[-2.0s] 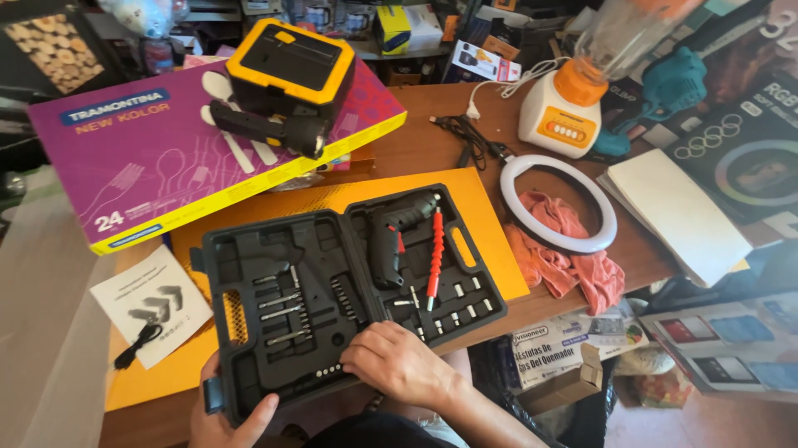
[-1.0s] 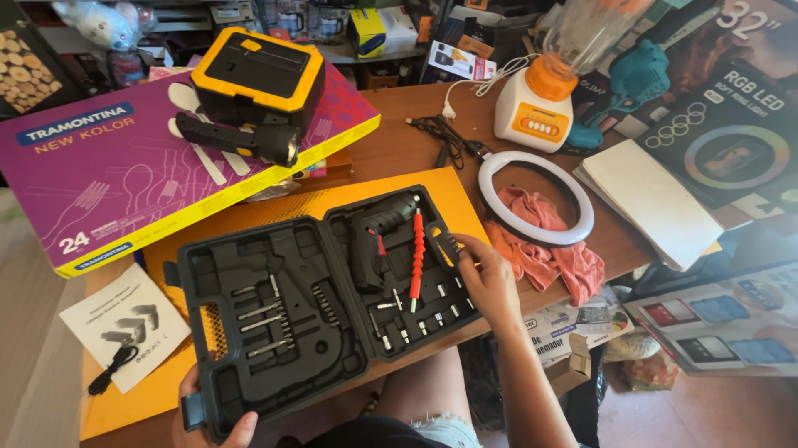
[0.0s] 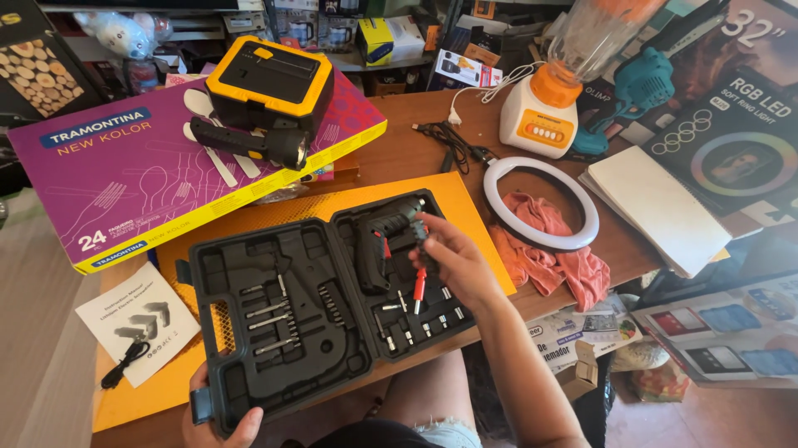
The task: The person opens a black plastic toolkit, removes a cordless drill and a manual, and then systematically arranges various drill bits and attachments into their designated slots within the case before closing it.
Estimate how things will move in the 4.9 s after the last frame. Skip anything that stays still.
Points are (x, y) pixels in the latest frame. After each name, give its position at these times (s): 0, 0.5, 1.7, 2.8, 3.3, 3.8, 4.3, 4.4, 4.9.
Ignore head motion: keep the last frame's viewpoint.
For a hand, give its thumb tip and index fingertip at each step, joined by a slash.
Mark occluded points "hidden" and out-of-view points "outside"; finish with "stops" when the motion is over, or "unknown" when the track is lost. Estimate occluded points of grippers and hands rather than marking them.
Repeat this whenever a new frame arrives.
black strip of screwdriver bits: (418, 231) (399, 255) hidden (403, 252) stops
left hand: (257, 404)/(218, 363) (253, 396)/(215, 357) (304, 311)/(273, 274) (275, 302)/(278, 270) (280, 302)/(282, 271) (268, 305)/(296, 275) (289, 301)/(286, 286) (288, 296)/(285, 283) (287, 288)/(294, 271)
right hand: (428, 243)/(421, 217) (401, 247)/(393, 246) (397, 266)/(395, 255) (484, 447)/(445, 447) unknown

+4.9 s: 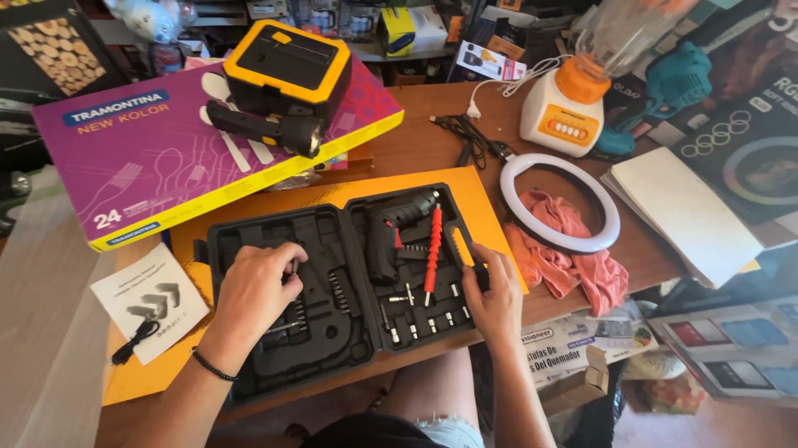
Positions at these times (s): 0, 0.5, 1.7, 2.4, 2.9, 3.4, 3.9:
black plastic toolkit case: (352, 290) (352, 290) (352, 290) (343, 287) (333, 291) (347, 280) (330, 269)
left hand: (292, 280)/(300, 263) (361, 271)/(373, 270) (261, 262)/(274, 239) (206, 338)/(210, 351) (186, 361)/(201, 335) (241, 401)/(247, 291) (263, 336)/(188, 286)
right hand: (468, 267)/(474, 244) (465, 266)/(473, 245) (465, 267)/(469, 250) (458, 266)/(471, 245) (452, 268)/(468, 245) (457, 266)/(468, 245) (438, 276)/(455, 245)

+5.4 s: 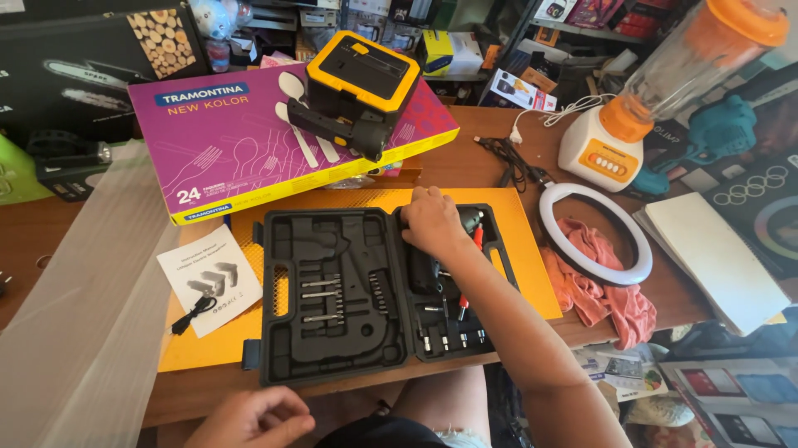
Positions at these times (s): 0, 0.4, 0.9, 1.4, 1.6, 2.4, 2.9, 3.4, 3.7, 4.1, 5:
left hand: (314, 422)/(311, 423) (294, 369)/(291, 362) (287, 351)/(277, 340) (293, 336)/(290, 331) (289, 335)/(290, 332) (285, 336)/(288, 332) (286, 335)/(288, 331) (277, 285)/(282, 265) (269, 282)/(274, 260) (265, 281)/(268, 257) (266, 271)/(280, 233)
right hand: (408, 228)/(408, 221) (410, 222)/(410, 218) (413, 219)/(416, 215) (349, 292)/(345, 285) (323, 302)/(325, 302) (331, 316)/(309, 306) (324, 295)/(327, 290) (316, 309)/(324, 286) (314, 309)/(320, 279) (319, 304)/(323, 286) (519, 291)/(522, 295)

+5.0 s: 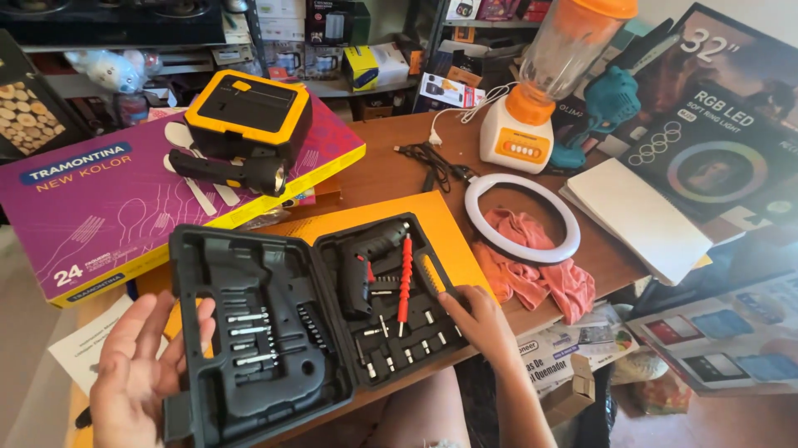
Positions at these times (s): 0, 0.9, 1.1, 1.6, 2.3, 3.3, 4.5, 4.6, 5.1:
black plastic toolkit case: (327, 324) (357, 298) (363, 291) (345, 297) (326, 303) (305, 314) (281, 261) (280, 262) (275, 260)
left hand: (118, 353)/(148, 303) (345, 255)/(348, 214) (464, 275)/(428, 223) (486, 350)/(451, 278) (374, 396)/(385, 361) (275, 391)/(246, 326) (219, 266)/(191, 235) (217, 265)/(191, 234) (234, 262)/(181, 213)
right hand: (441, 298)/(450, 299) (434, 309)/(419, 291) (456, 310)/(433, 291) (422, 363)/(414, 313) (404, 330)/(398, 313) (367, 338)/(372, 252) (342, 234)/(352, 205) stops

